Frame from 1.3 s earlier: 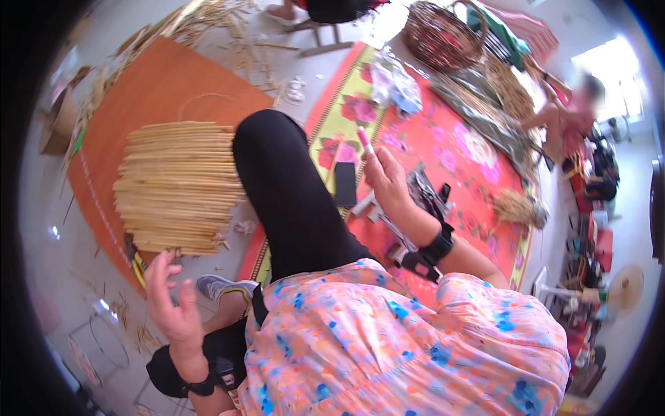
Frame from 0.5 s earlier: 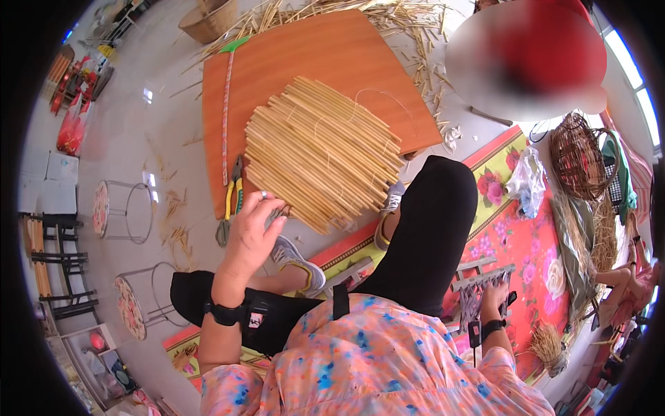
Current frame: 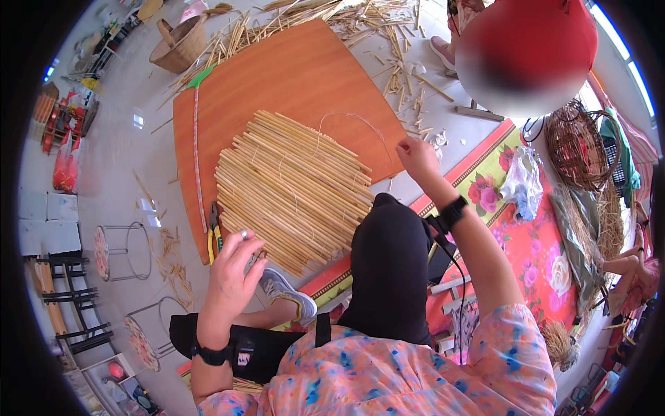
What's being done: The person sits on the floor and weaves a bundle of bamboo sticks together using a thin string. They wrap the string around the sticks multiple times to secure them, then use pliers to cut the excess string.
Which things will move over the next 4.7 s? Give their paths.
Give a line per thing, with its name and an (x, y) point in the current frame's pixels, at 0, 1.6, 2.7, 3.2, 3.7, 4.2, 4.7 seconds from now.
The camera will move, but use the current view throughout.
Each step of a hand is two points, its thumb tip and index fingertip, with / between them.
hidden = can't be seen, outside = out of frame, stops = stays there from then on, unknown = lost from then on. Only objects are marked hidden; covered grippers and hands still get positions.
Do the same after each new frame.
bamboo stick panel: (293, 191) (293, 191) (305, 174) (321, 162) (321, 162) (337, 161) (334, 161)
thin white string with needle: (359, 118) (147, 269) hidden hidden (166, 266) (193, 276) (203, 313)
left hand: (263, 261)/(261, 243) (70, 350)/(67, 339) unknown
right hand: (399, 149)/(402, 145) (136, 294)/(135, 266) (298, 236)/(280, 218) (342, 229)/(326, 210) (306, 211)/(304, 215) (339, 204)/(336, 201) (350, 203)/(348, 198)

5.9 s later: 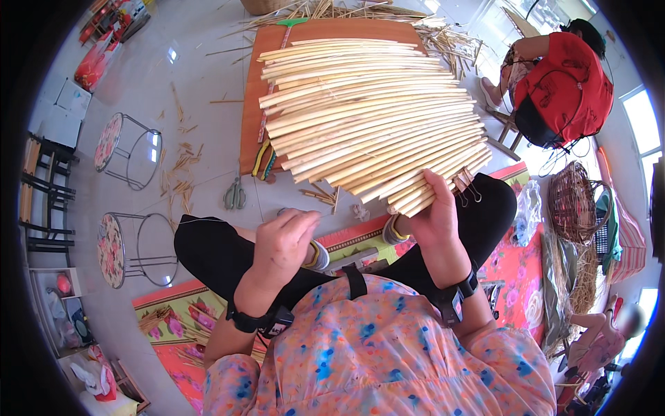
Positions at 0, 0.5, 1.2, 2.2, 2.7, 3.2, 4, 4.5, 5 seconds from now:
bamboo stick panel: (374, 120) (401, 71) (414, 48) (405, 62) (344, 95) (339, 92) (351, 92) (377, 84) (385, 102)
thin white string with needle: (320, 216) (391, 176) (415, 144) (397, 184) hidden hidden (329, 198) (305, 234) (307, 227)
left hand: (314, 223)/(319, 215) (365, 208)/(366, 198) (403, 149)/(395, 141) (375, 163)/(370, 156) (319, 191)/(315, 167) (331, 190)/(325, 164) (311, 201)/(310, 197) (293, 231)/(296, 225) (296, 228)/(297, 223)
right hand: (426, 169)/(411, 159) (458, 147)/(429, 136) (445, 155)/(421, 136) (444, 168)/(420, 148) (422, 175)/(402, 154) (427, 163)/(400, 150) (420, 163)/(396, 146) (428, 163)/(416, 142) (428, 156)/(415, 146)

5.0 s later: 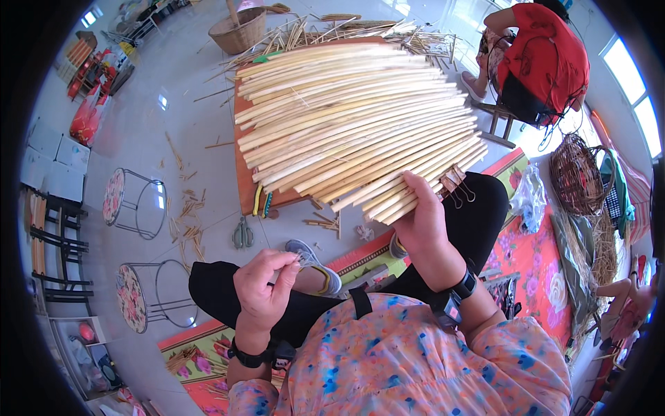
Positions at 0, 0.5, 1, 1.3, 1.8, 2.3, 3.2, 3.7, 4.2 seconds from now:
bamboo stick panel: (359, 127) (338, 129) (345, 106) (327, 125) (348, 127) (352, 129) (377, 119) (372, 108) (347, 101)
thin white string with needle: (302, 259) (314, 234) (357, 195) (332, 227) (317, 222) (327, 201) (345, 220) (296, 280) (337, 196)
left hand: (292, 262)/(292, 257) (301, 239)/(299, 236) (343, 209)/(340, 208) (322, 235)/(318, 234) (309, 242)/(309, 228) (320, 226)/(320, 214) (335, 246)/(337, 244) (235, 305)/(234, 304) (313, 247)/(317, 245)
right hand: (409, 171)/(396, 162) (411, 173)/(392, 168) (417, 171)/(394, 161) (410, 172)/(392, 163) (399, 189)/(393, 169) (398, 196)/(401, 168) (403, 181)/(402, 164) (411, 125)/(406, 124) (411, 97)/(399, 100)

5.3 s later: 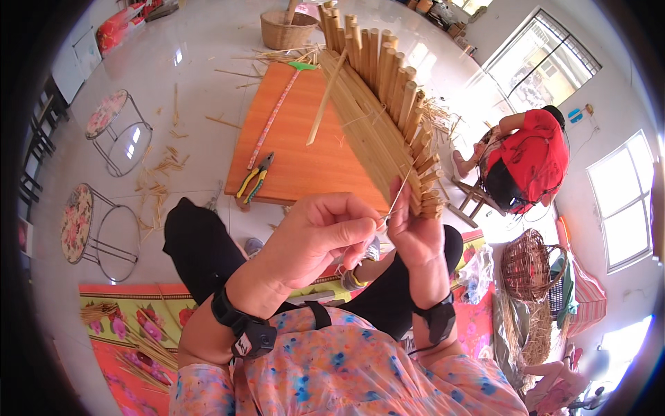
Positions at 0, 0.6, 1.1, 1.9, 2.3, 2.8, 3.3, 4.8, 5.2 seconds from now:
bamboo stick panel: (382, 114) (348, 172) (373, 187) (368, 184) (370, 174) (357, 174) (355, 176) (374, 173) (363, 160)
thin white string with needle: (395, 202) (383, 258) (382, 273) (383, 246) (371, 251) hidden hidden (176, 215) (172, 244)
left hand: (366, 223)/(373, 226) (388, 294)/(390, 291) (365, 289)/(369, 284) (353, 272)/(354, 263) (360, 270)/(359, 264) (362, 268)/(354, 264) (354, 272)/(348, 267) unknown
right hand: (424, 191)/(411, 173) (359, 259)/(342, 255) (381, 270)/(361, 284) (416, 246)/(396, 225) (445, 183)/(438, 159) (414, 194)/(387, 198) (420, 195)/(387, 198) (423, 218)/(413, 195) (408, 197)/(396, 178)

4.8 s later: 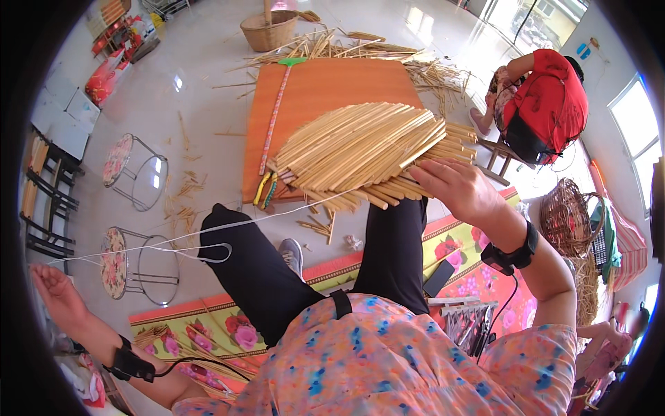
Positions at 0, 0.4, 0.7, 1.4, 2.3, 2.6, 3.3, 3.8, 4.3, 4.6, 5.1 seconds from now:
bamboo stick panel: (369, 154) (354, 143) (356, 155) (332, 160) (309, 202) (314, 192) stops
thin white string with needle: (197, 235) (201, 262) (204, 279) (263, 224) (251, 193) (273, 197) (266, 196) (292, 239) (282, 240) (292, 251) (295, 247)
right hand: (431, 191)/(415, 169) (410, 172)/(392, 154) (405, 182)/(385, 165) (395, 175)/(372, 158) (308, 275)/(310, 243) (305, 286)/(316, 249) (332, 227)/(336, 212) (332, 216)/(335, 211) (326, 215)/(329, 212) (327, 213)/(330, 212) (340, 201)/(336, 206)

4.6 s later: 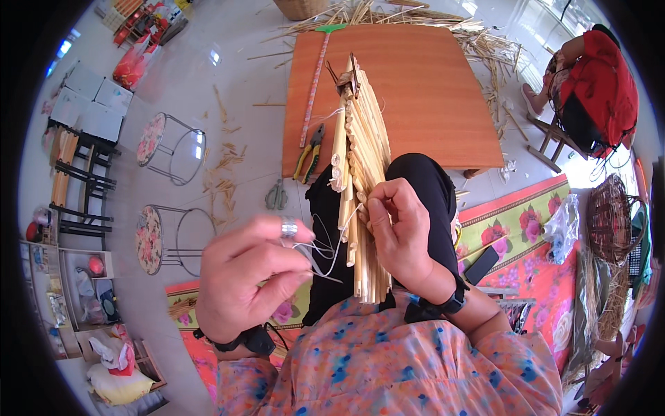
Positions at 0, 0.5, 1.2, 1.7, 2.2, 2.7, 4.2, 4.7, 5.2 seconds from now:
bamboo stick panel: (362, 177) (361, 176) (370, 174) (383, 175) (391, 171) (370, 181) (360, 170) stops
thin white string with needle: (327, 248) (330, 244) (327, 251) (343, 230) (350, 229) (334, 227) (326, 224) (300, 219) (290, 218)
left hand: (304, 267)/(298, 262) (294, 279)/(286, 271) (289, 190)/(285, 180) (253, 188)/(250, 184) (264, 235)/(262, 234) (276, 189)/(277, 168) (316, 230)/(304, 232) (271, 220)/(264, 233) (261, 217)/(278, 232)
right hand: (370, 201)/(373, 201) (385, 189)/(380, 194) (412, 188)/(406, 189) (434, 177)/(429, 180) (438, 178)/(431, 179) (409, 199)/(405, 198) (358, 215)/(363, 200) (362, 214)/(367, 198) (347, 213)/(327, 202)

